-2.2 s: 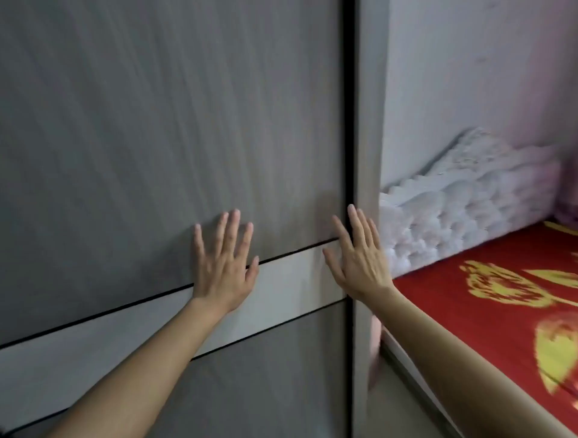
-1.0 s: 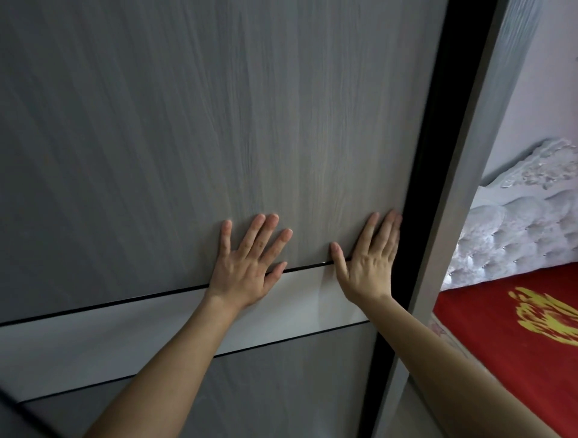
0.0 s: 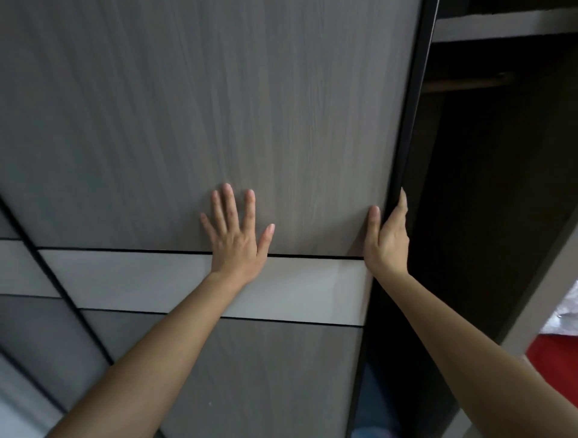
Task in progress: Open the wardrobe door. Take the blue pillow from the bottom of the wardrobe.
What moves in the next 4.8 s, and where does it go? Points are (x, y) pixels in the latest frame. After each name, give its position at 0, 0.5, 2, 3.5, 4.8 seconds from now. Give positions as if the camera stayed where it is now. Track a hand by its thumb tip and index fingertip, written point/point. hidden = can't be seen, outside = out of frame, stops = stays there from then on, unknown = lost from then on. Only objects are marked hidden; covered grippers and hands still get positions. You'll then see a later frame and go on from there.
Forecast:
gray sliding wardrobe door with white stripe: (210, 285) (156, 279) (53, 275) hidden hidden
blue pillow: (375, 402) (375, 402) (375, 402) (375, 402) (327, 350)
left hand: (268, 225)/(244, 192) (204, 228)/(176, 196) (137, 256)/(112, 225) (321, 382)/(315, 367) (313, 387)/(317, 378)
right hand: (374, 206)/(400, 186) (298, 208)/(320, 186) (178, 236)/(190, 205) (350, 396)/(357, 377) (349, 395)/(344, 383)

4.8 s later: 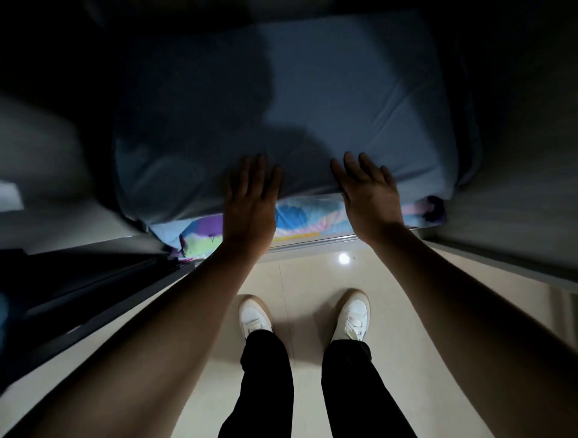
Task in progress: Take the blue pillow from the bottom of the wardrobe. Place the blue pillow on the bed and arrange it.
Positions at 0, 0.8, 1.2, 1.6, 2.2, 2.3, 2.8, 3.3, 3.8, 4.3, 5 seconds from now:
blue pillow: (287, 117) (303, 174) (310, 154) (353, 240) hidden hidden hidden hidden hidden hidden hidden
left hand: (265, 195)/(272, 168) (265, 215)/(283, 147) (267, 175)/(284, 119) (257, 267)/(301, 197) unknown
right hand: (351, 187)/(338, 160) (351, 225)/(346, 189) (365, 205)/(361, 141) (440, 317)/(441, 233) unknown

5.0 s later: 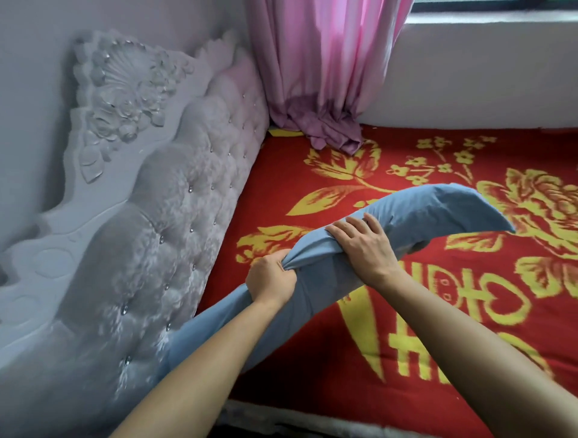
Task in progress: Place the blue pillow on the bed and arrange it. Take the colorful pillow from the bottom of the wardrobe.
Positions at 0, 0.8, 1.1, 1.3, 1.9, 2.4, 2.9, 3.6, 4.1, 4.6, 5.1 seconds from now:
blue pillow: (321, 271) (316, 252) (294, 257) (294, 258) (298, 261) (274, 233) (271, 235) (267, 239) stops
left hand: (284, 272)/(295, 256) (284, 230)/(284, 231) (278, 268)/(271, 253) (280, 275)/(276, 260) (261, 245)/(259, 240) (239, 229)/(234, 222) (248, 265)/(237, 253) (248, 263)/(237, 246) (248, 299)/(214, 273) outside unknown
right hand: (344, 240)/(333, 227) (326, 237)/(343, 233) (287, 279)/(295, 264) (297, 278)/(308, 264) (320, 267)/(330, 258) (294, 237)/(305, 230) (279, 274)/(296, 260) (296, 263)/(306, 242) (317, 289)/(315, 251) outside/(396, 422) unknown

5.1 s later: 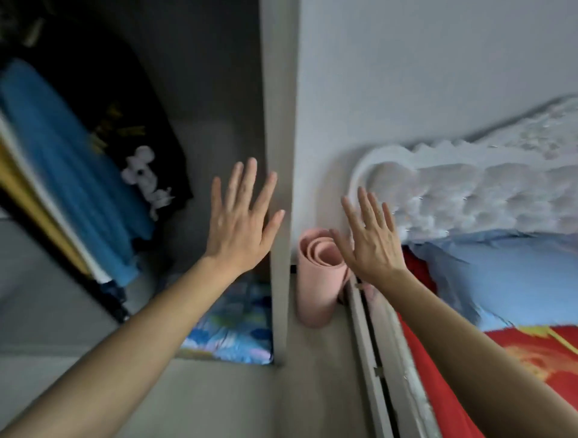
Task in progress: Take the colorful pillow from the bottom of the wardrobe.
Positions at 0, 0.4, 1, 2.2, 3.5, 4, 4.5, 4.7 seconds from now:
colorful patterned pillow: (228, 323) (228, 323) (228, 323) (228, 323) (208, 327) (223, 332) (334, 380) (377, 383)
left hand: (277, 211)/(268, 176) (146, 291)/(129, 253) (64, 253)/(60, 221) (185, 319)/(185, 307) (172, 302)/(176, 301) (174, 291)/(177, 294) (288, 323)/(290, 325) (340, 320)/(336, 323)
right hand: (336, 230)/(347, 197) (217, 300)/(232, 260) (137, 263)/(160, 231) (208, 324)/(221, 309) (208, 319)/(214, 306) (213, 336)/(225, 317) (340, 418)/(353, 394) (418, 429)/(429, 403)

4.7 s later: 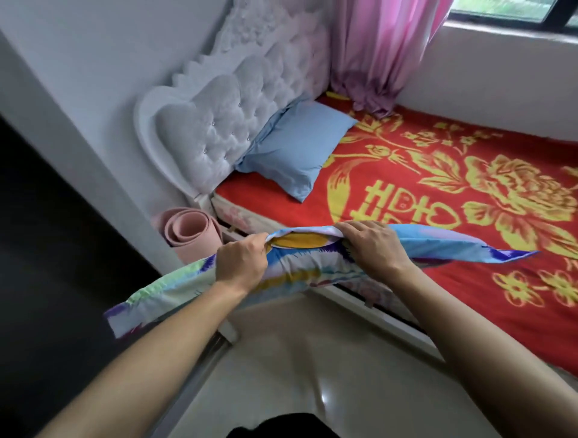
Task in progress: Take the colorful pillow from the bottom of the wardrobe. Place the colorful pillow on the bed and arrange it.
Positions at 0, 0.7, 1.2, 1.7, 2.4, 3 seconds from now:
colorful patterned pillow: (305, 259) (311, 172) (327, 141) (311, 116) (311, 131) (305, 134)
left hand: (260, 242)/(260, 247) (287, 146)/(280, 137) (313, 111)/(313, 96) (299, 77)/(297, 71) (285, 121)/(278, 116) (279, 136)/(271, 127)
right hand: (347, 245)/(340, 228) (334, 140)/(330, 128) (355, 98)/(352, 89) (329, 88)/(348, 76) (294, 142)/(303, 142) (312, 138)/(337, 148)

